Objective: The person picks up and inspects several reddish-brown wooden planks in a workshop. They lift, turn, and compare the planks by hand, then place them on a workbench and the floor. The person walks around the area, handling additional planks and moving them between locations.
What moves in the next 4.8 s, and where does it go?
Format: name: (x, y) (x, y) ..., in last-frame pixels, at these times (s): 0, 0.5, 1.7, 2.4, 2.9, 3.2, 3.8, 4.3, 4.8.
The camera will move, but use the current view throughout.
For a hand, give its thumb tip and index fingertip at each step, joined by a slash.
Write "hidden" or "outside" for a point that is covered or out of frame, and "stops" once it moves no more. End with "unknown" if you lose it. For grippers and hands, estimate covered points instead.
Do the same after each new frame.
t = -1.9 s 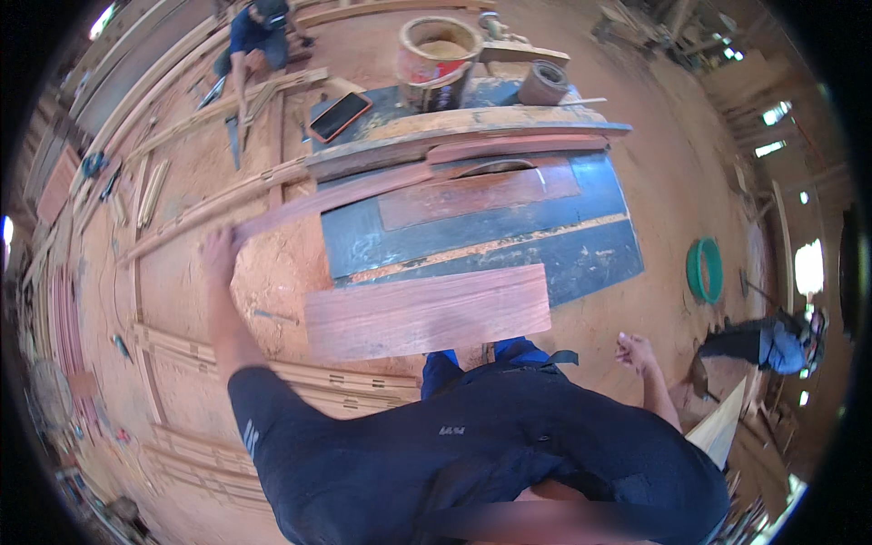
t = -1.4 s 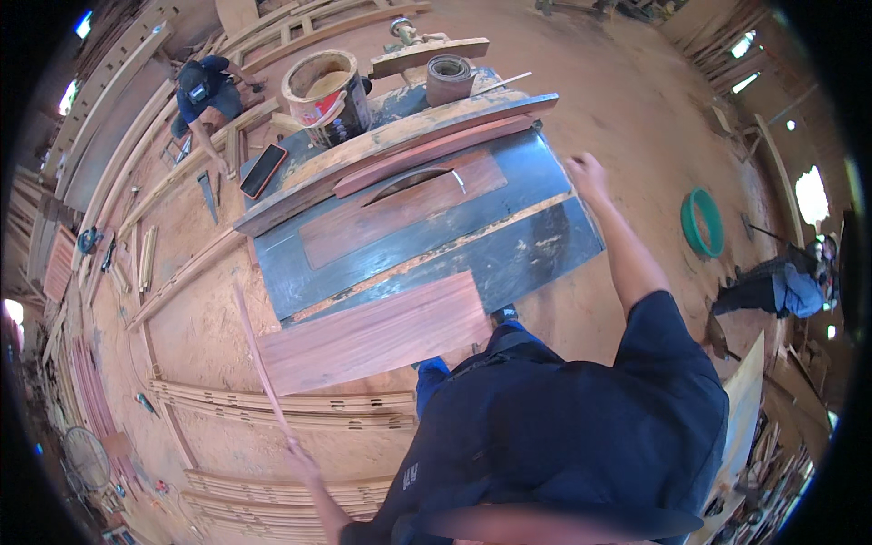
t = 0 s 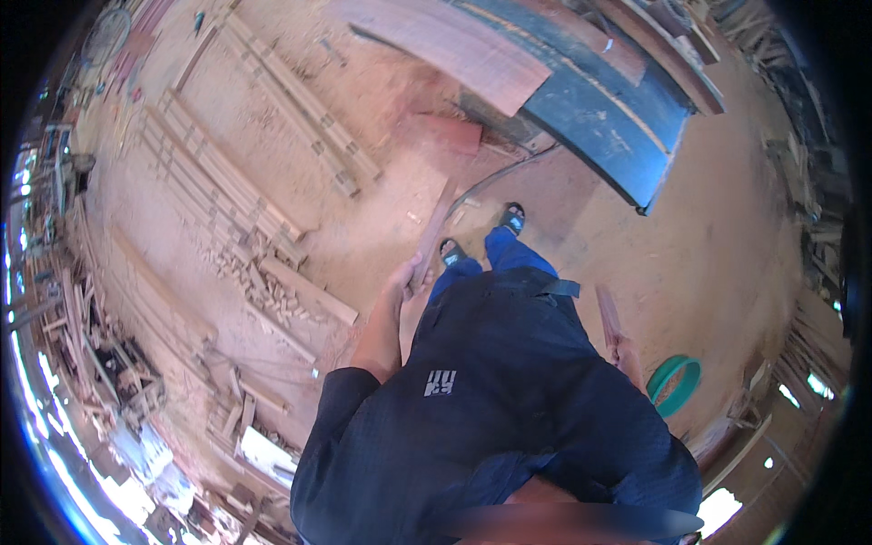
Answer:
thin reddish-brown wood strip: (433, 229) (353, 270) (344, 259) stops
thick reddish-brown wood strip: (609, 320) (505, 223) (390, 249) (638, 230) (622, 169) (549, 104) (349, 200) (339, 225) (339, 225)
wide pinkish-brown wooden plank: (450, 41) (450, 41) (450, 41) (450, 41) (430, 48) (402, 111) (337, 284) (362, 199) (478, 225)
left hand: (416, 253)/(428, 266) (373, 262)/(390, 264) (424, 264)/(418, 240) (472, 130)/(470, 133) (435, 90)/(438, 90) (396, 184)/(400, 185) (371, 304)/(395, 289) (401, 244)/(403, 243) (365, 312)/(362, 302)
right hand: (618, 329)/(610, 345) (572, 236)/(562, 234) (530, 250)/(537, 238) (637, 284)/(624, 295) (635, 254)/(651, 242) (605, 179)/(617, 149) (422, 236)/(385, 204) (402, 199)/(401, 192) (506, 133)/(481, 150)

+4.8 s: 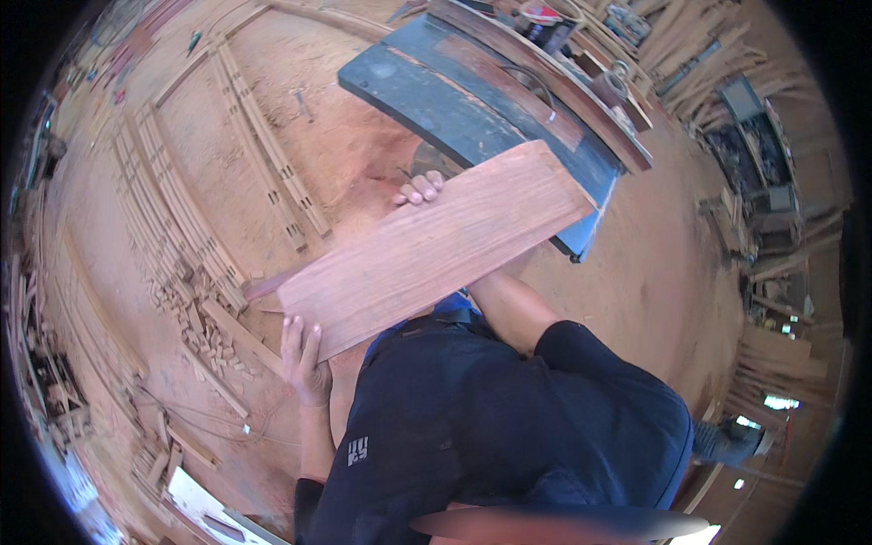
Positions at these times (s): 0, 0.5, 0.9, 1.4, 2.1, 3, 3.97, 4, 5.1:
wide pinkish-brown wooden plank: (439, 248) (466, 262) (487, 240) (587, 223) (596, 196) (580, 193) (593, 199) (593, 199) (588, 166)
left hand: (318, 340)/(318, 328) (322, 342)/(317, 330) (359, 264)/(355, 255) (435, 276)/(450, 295) (465, 259)/(464, 256) (473, 208)/(459, 218) (497, 203)/(474, 204) (498, 203)/(475, 204) (493, 187)/(475, 200)
right hand: (464, 180)/(443, 190) (477, 196)/(458, 212) (520, 232)/(509, 227) (553, 231)/(562, 219) (567, 217)/(562, 231) (559, 198)/(554, 213) (570, 199)/(567, 215) (570, 200)/(567, 215) (555, 183)/(548, 190)

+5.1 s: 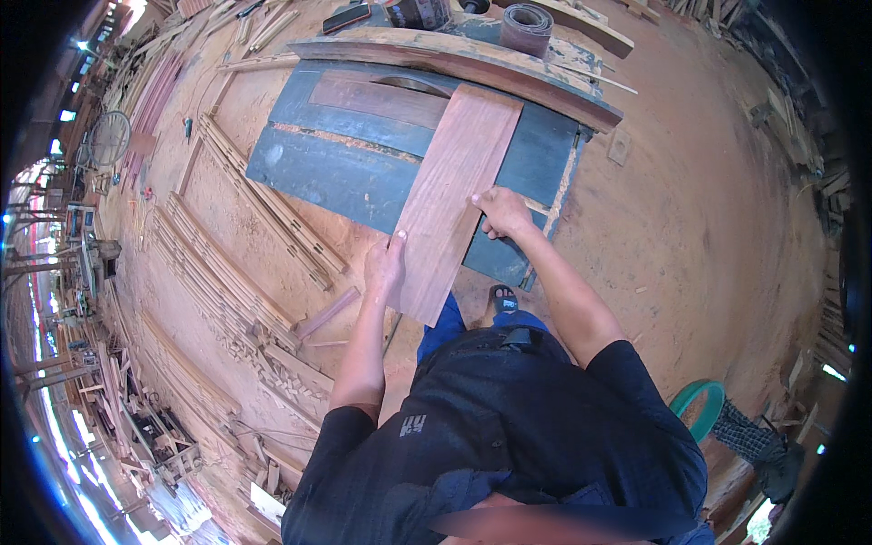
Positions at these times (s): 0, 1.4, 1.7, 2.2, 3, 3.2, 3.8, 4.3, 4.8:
wide pinkish-brown wooden plank: (454, 195) (434, 192) (429, 191) (418, 189) (400, 187) (396, 186) (368, 187) (356, 224) (339, 199)
left hand: (401, 233)/(397, 247) (385, 229)/(385, 240) (380, 229)/(379, 241) (369, 225)/(371, 237) (356, 220)/(359, 236) (352, 219)/(355, 234) (332, 224)/(335, 231) (369, 266)/(386, 266) (387, 307)/(397, 307)
right hand: (476, 199)/(480, 203) (459, 189)/(463, 197) (452, 189)/(457, 195) (442, 185)/(445, 189) (426, 182)/(431, 188) (422, 179)/(427, 184) (388, 175)/(397, 180) (378, 245)/(391, 207) (376, 237)/(369, 184)

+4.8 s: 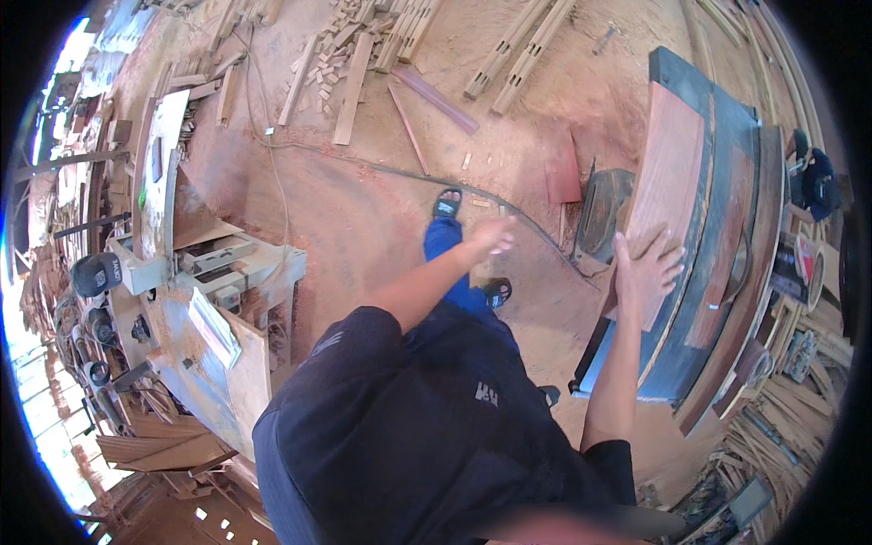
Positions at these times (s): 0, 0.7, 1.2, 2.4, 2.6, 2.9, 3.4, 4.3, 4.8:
thin reddish-brown wood strip: (409, 129) (409, 129) (412, 118) (400, 79) (399, 52) (437, 26) (528, 67) (480, 77) (499, 60)
wide pinkish-brown wooden plank: (662, 202) hidden hidden (671, 183) stops
left hand: (515, 220)/(514, 228) (421, 171)/(416, 178) (424, 166)/(430, 174) (410, 147)/(424, 159) (414, 121)/(427, 133) (451, 110)/(464, 125) (499, 147)/(520, 181) (495, 215)/(493, 231) (487, 203)/(492, 201)
right hand: (619, 238)/(671, 233) (644, 264)/(688, 255) (652, 283)/(691, 289) (643, 239)/(687, 231) (640, 238)/(684, 226) (638, 227)/(676, 218) (497, 196)/(508, 175) (468, 230)/(475, 222) (468, 215)/(480, 198)

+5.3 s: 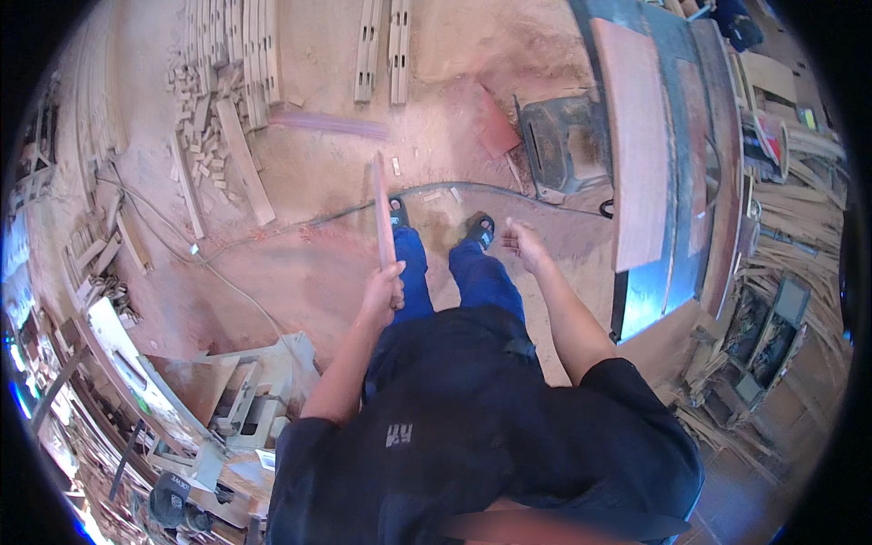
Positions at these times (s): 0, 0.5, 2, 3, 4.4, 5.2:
thin reddish-brown wood strip: (384, 218) (361, 208) (387, 150) (373, 162) (362, 157) (368, 145)
orange-red wooden board: (496, 124) (496, 124) (447, 114) (460, 118) (477, 93) (466, 108)
left hand: (402, 262)/(398, 273) (359, 248)/(342, 244) (401, 155)/(388, 152) (379, 167)/(366, 170) (374, 177)/(361, 180) (390, 163)/(377, 165)
right hand: (506, 218)/(503, 224) (512, 149)/(506, 158) (474, 165)/(470, 148) (482, 161)/(476, 164) (517, 123)/(503, 116) (486, 137)/(484, 131)

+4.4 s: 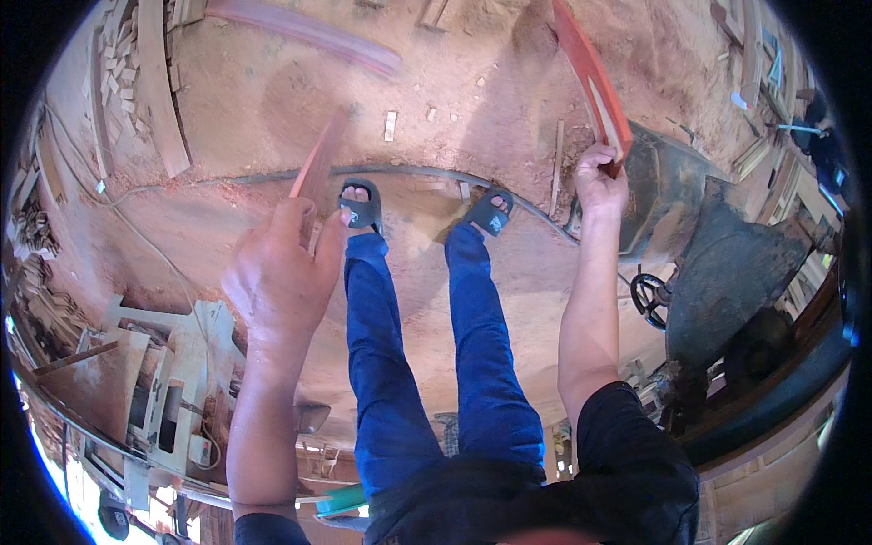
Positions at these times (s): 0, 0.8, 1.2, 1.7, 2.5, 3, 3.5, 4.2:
thin reddish-brown wood strip: (317, 161) (335, 146) (357, 131) (295, 195) (125, 173) (71, 217) stops
orange-red wooden board: (594, 82) (573, 102) (562, 171) (576, 292) (557, 384) (479, 410) outside outside
left hand: (338, 219)/(307, 217) (387, 197)/(354, 190) (410, 182)/(381, 136) (273, 228)/(269, 236) (216, 283)/(261, 272) (223, 243)/(322, 183) unknown
right hand: (620, 156)/(609, 137) (575, 164)/(570, 145) (545, 270)/(547, 241) (543, 388)/(550, 349) (541, 450)/(557, 402) (524, 507)/(551, 458) (701, 522)/(696, 485) unknown

